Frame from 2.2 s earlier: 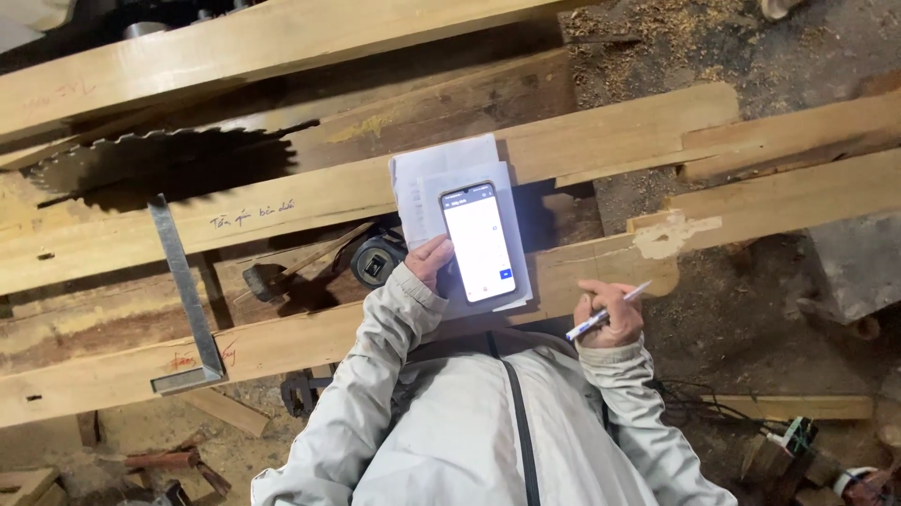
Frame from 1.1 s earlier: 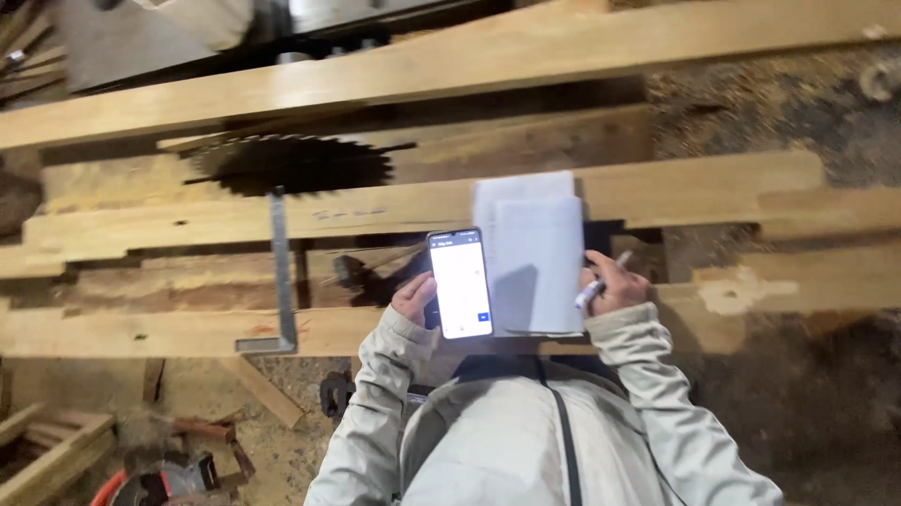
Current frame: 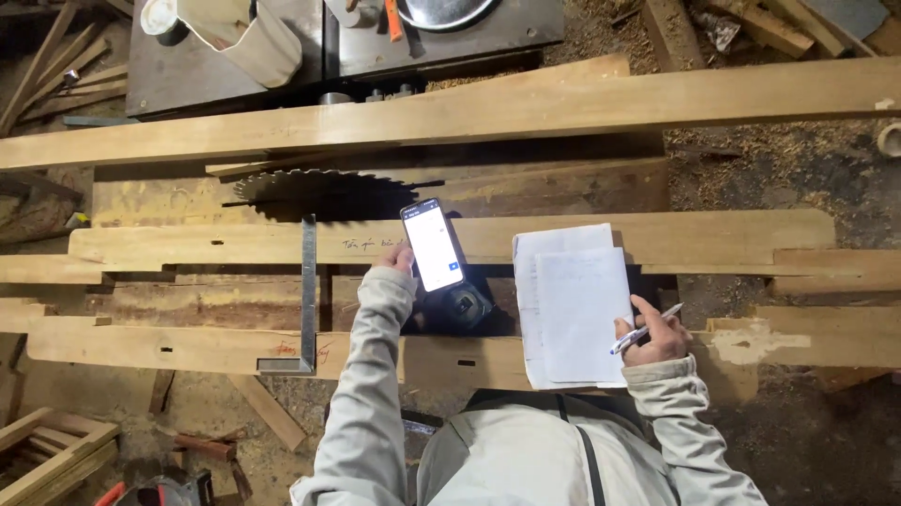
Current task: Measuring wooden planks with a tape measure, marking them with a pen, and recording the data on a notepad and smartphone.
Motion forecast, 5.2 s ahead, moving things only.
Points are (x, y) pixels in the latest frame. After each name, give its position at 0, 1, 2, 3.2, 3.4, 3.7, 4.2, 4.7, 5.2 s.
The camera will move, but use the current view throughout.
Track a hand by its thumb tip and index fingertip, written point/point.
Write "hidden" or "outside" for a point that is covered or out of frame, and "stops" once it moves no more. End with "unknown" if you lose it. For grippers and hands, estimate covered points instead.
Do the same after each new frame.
white and blue ballpoint pen: (645, 329) (594, 324) (588, 328) (587, 327) (589, 324) (587, 326) (590, 327) (589, 326) (601, 327)
left hand: (427, 249)/(417, 251) (552, 360)/(551, 327) stops
right hand: (619, 322)/(634, 299) (566, 298)/(565, 290) (567, 300)/(564, 304) (564, 299)/(563, 301) (568, 300)/(566, 300) (569, 300)/(568, 300) (574, 301)/(571, 300) (574, 301)/(571, 301) (579, 299)/(579, 301)

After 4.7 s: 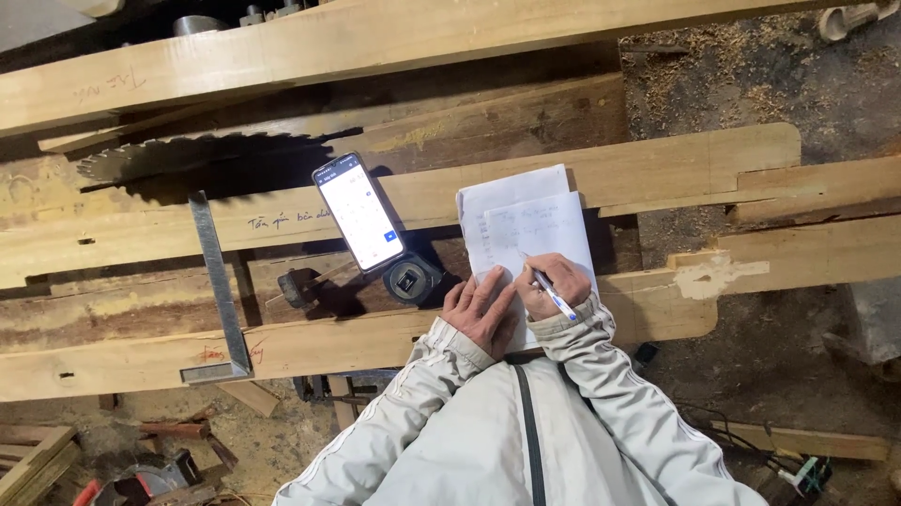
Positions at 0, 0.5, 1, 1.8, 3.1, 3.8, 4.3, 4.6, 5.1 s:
white and blue ballpoint pen: (549, 288) (563, 289) (558, 288) (559, 286) (575, 287) stops
right hand: (530, 261)/(528, 262) (536, 261)/(536, 263) (535, 260)/(533, 262) (537, 258)/(536, 259) (549, 257)/(549, 258) stops

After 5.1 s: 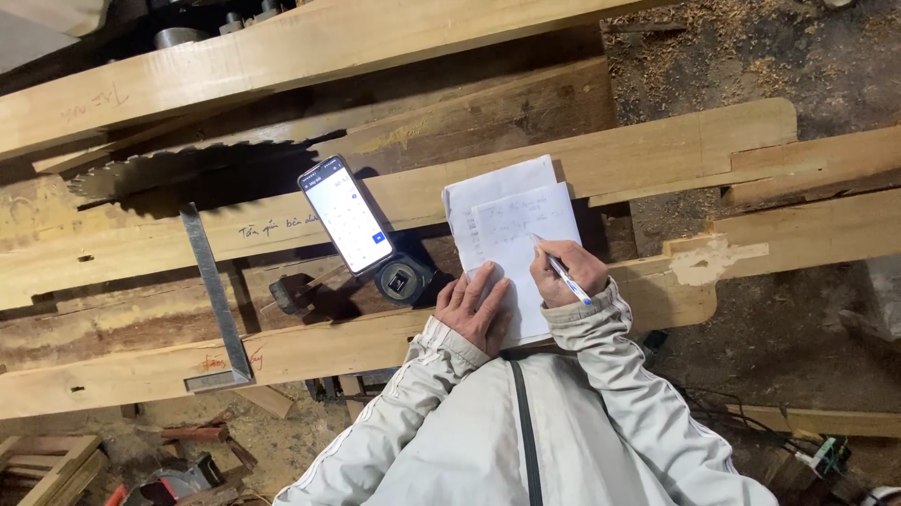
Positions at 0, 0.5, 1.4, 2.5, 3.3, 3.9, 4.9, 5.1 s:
white and blue ballpoint pen: (565, 274) (571, 273) (573, 275) (579, 276) (585, 278) (586, 278) (584, 277) (592, 281)
right hand: (540, 246)/(538, 247) (549, 244)/(546, 245) (555, 245)/(551, 247) (561, 242)/(557, 243) (565, 244)/(561, 247) (565, 243)/(559, 246) (563, 241)/(561, 243) (572, 243)/(563, 248)

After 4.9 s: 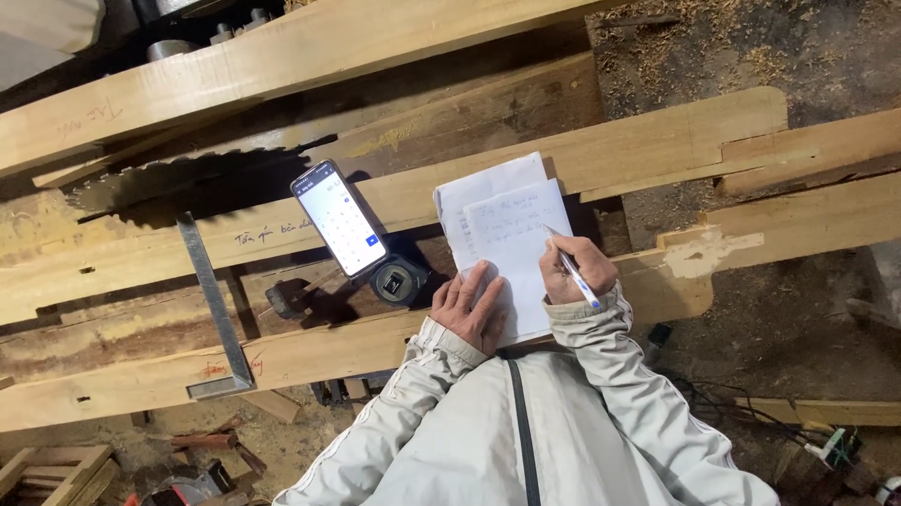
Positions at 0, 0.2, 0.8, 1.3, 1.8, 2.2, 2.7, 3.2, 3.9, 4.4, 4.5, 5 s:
white and blue ballpoint pen: (576, 273) (583, 276) (538, 284) (582, 271) stops
right hand: (554, 237)/(552, 239) (562, 239)/(554, 244) (516, 258)/(516, 262) (561, 241)/(562, 246) (565, 240)/(564, 248) (567, 240)/(566, 248) (566, 239)/(566, 244) (564, 238)/(560, 244) (572, 237)/(567, 243) stops

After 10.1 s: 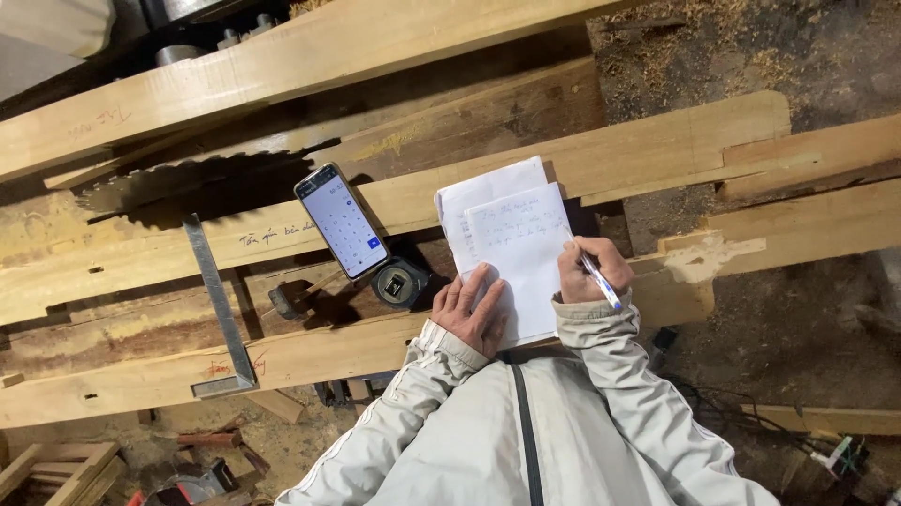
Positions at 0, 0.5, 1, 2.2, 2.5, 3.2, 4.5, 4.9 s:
white and blue ballpoint pen: (597, 277) (567, 325) (581, 284) (536, 248) (536, 249) (560, 283) (562, 290) (572, 294)
white paper notepad: (505, 253) (511, 268) (520, 250) (521, 266) stops
right hand: (572, 240)/(572, 246) (545, 302)/(538, 284) (553, 270)/(543, 248) (504, 238)/(510, 227) (502, 240)/(507, 230) (524, 263)/(526, 257) (530, 267)/(527, 265) (541, 269)/(537, 270)

